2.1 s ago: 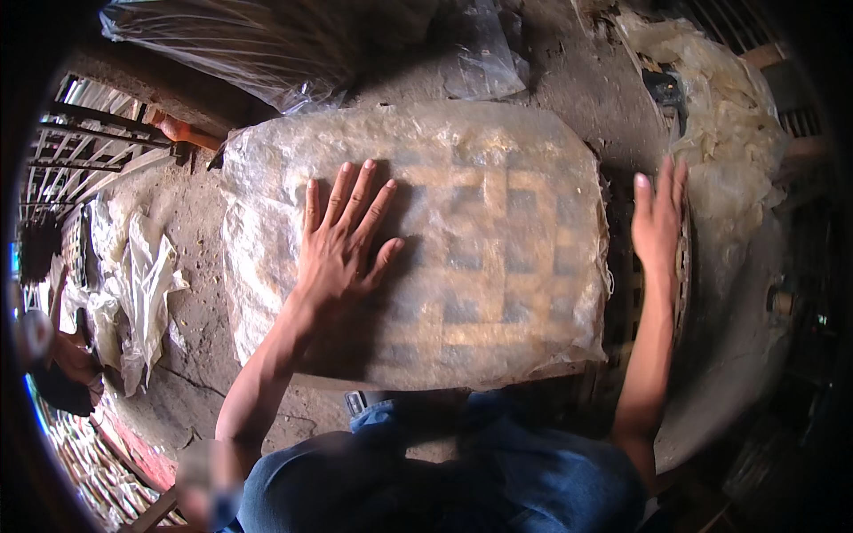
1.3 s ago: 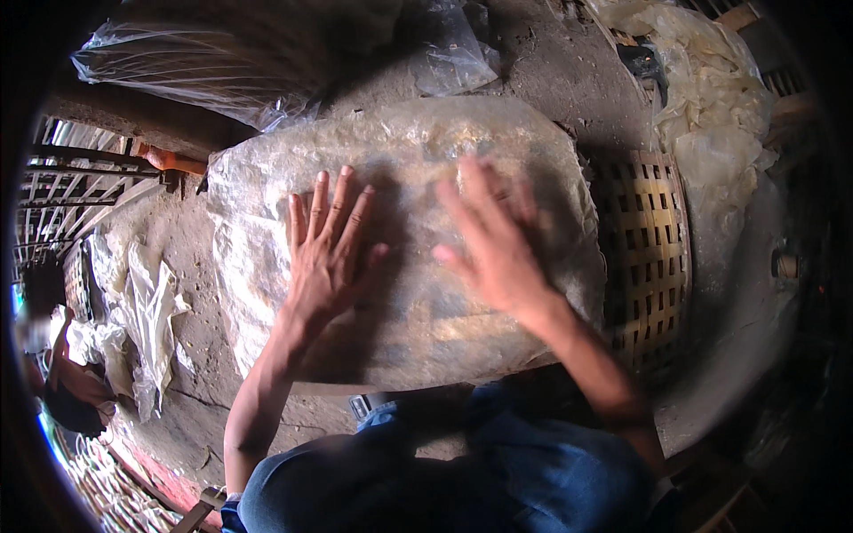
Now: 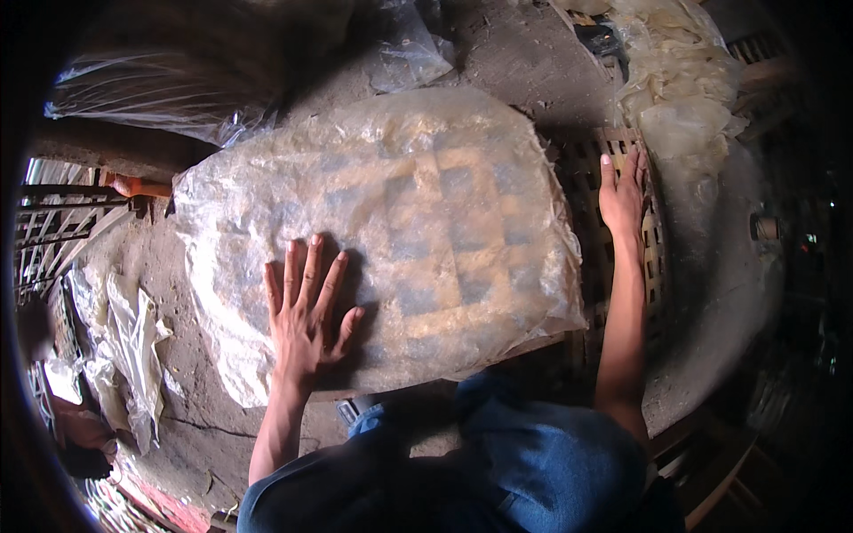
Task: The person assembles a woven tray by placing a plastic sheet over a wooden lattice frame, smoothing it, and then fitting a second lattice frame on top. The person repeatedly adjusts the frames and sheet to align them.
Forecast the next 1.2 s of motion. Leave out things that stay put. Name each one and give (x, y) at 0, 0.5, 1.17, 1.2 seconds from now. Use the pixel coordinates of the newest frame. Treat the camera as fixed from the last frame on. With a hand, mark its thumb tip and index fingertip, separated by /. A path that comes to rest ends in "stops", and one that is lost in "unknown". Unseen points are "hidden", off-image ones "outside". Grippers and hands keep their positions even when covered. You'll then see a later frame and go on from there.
left hand: (358, 309)/(338, 254) (301, 296)/(280, 252) (233, 287)/(209, 245) (243, 286)/(220, 244)
right hand: (595, 153)/(626, 140) (422, 230)/(430, 168) (545, 186)/(549, 155) (565, 181)/(570, 155)

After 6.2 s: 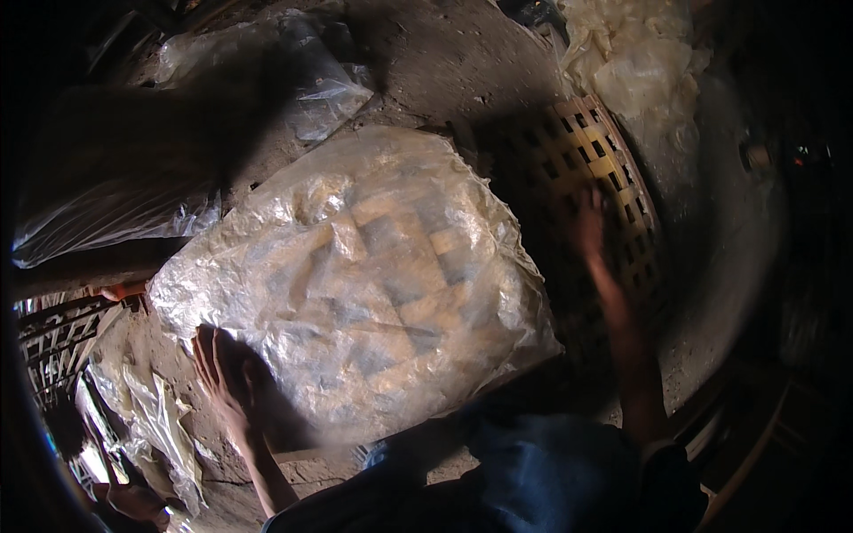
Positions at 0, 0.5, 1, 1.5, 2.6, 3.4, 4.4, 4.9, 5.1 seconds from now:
woven bamboo lattice tray: (576, 216) (576, 216) (608, 220) (700, 195) (665, 127) (384, 205) (339, 283) (338, 298) (340, 291)
left hand: (245, 361)/(213, 330) (242, 359)/(211, 330) (254, 345)/(223, 316) unknown
right hand: (558, 212)/(579, 186) (560, 252)/(576, 216) (565, 262)/(576, 245) (767, 185)/(769, 188) unknown

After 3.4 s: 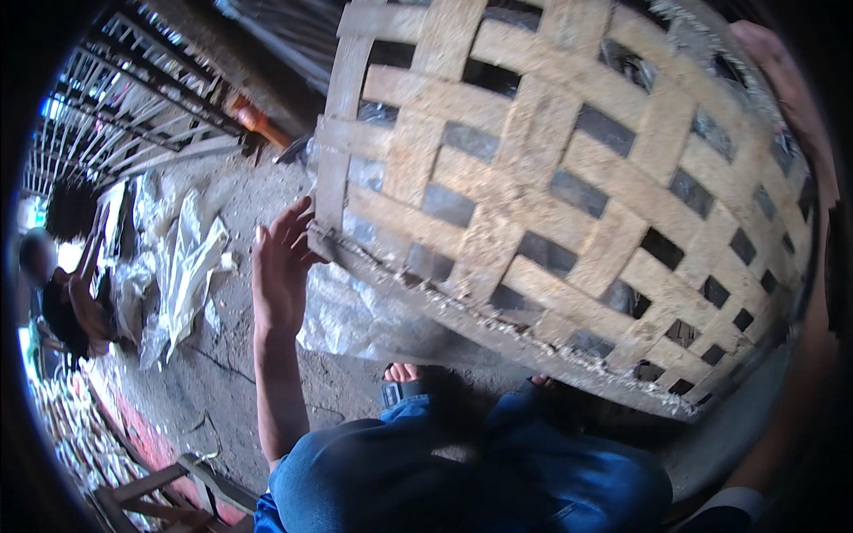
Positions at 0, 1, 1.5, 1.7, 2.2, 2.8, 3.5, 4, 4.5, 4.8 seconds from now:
woven bamboo lattice tray: (566, 200) (461, 246) stops
left hand: (258, 228)/(305, 202) (294, 302)/(288, 287) (362, 348)/(367, 315) (359, 349)/(365, 322) (364, 349)/(375, 327) (382, 360)/(403, 339) (370, 351)/(382, 337) (369, 340)/(380, 330) (226, 300)/(228, 289) (211, 321)/(200, 312)

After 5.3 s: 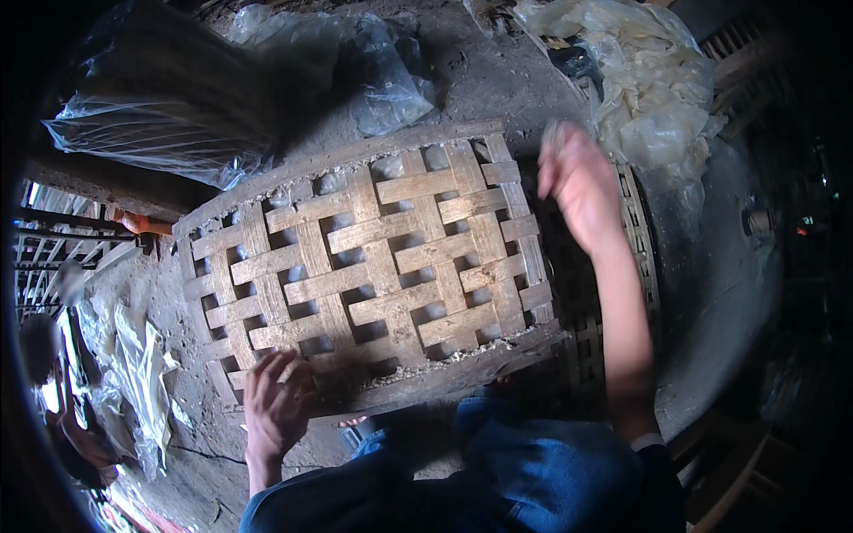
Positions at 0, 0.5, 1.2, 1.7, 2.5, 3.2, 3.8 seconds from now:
woven bamboo lattice tray: (371, 269) (369, 278) (366, 284) (369, 282) (369, 287) stops
left hand: (303, 395)/(303, 369) (315, 412)/(319, 391) (337, 415)/(340, 392) (361, 416)/(377, 388) (351, 417)/(347, 383) stops
right hand: (559, 171)/(550, 161) (543, 233)/(541, 225) (442, 364)/(425, 359) (429, 371)/(406, 366) (409, 373)/(404, 372) (469, 351)/(459, 355) (484, 354)/(481, 347)

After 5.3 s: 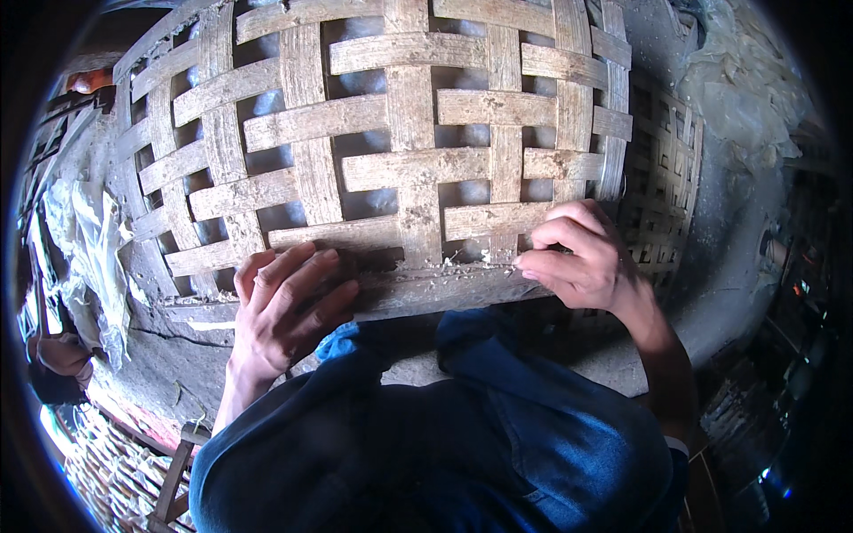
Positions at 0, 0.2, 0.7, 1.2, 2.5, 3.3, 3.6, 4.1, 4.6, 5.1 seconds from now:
woven bamboo lattice tray: (376, 147) (374, 148) (375, 147) (379, 133) (351, 121) (350, 119) (350, 119) (350, 119) (350, 119) (336, 121)
left hand: (341, 315)/(353, 285) (341, 315)/(353, 286) (337, 316)/(350, 287) (339, 314)/(347, 287) (258, 166)/(240, 108) (253, 164)/(238, 102) (253, 164)/(238, 102) (254, 164)/(236, 104) (217, 27)/outside (229, 7)/outside
right hand: (532, 270)/(531, 263) (542, 268)/(541, 262) (572, 263)/(571, 255) (621, 236)/(618, 227) outside outside outside (632, 32)/(623, 24) outside outside

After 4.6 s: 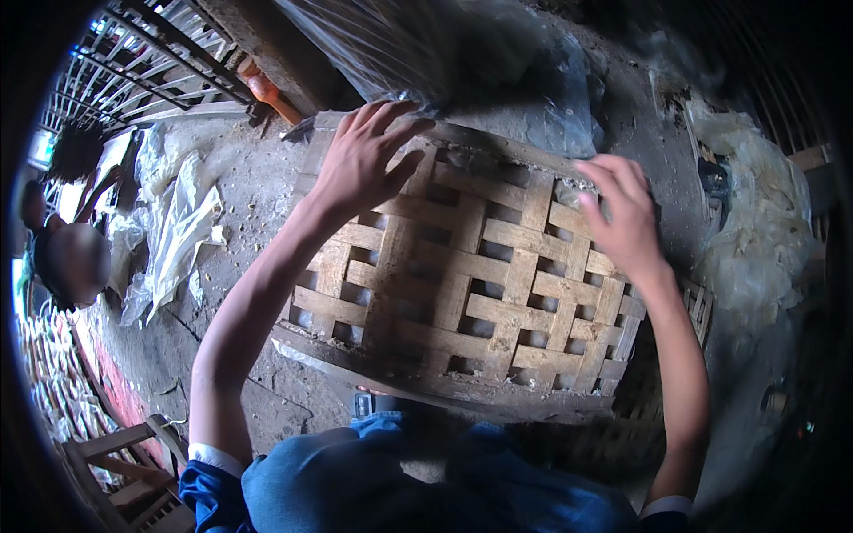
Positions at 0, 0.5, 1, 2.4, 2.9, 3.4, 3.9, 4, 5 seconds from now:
woven bamboo lattice tray: (460, 264) (452, 260) (451, 258) (458, 261) (469, 257) (444, 253) (445, 256) (448, 255) (471, 262)
left hand: (413, 151)/(429, 120) (420, 137)/(424, 113) (421, 135)/(426, 111) (417, 155)/(447, 140) (328, 109)/(330, 83) (272, 197)/(278, 188) (325, 217)/(304, 182) (325, 216)/(304, 183) (426, 180)/(428, 141)
right hand: (587, 192)/(580, 165) (464, 160)/(470, 136) (470, 154)/(474, 148) (544, 171)/(541, 165) (668, 127)/(665, 113) (463, 144)/(434, 140) (467, 142)/(468, 144) (466, 143)/(468, 144) (538, 171)/(518, 147)

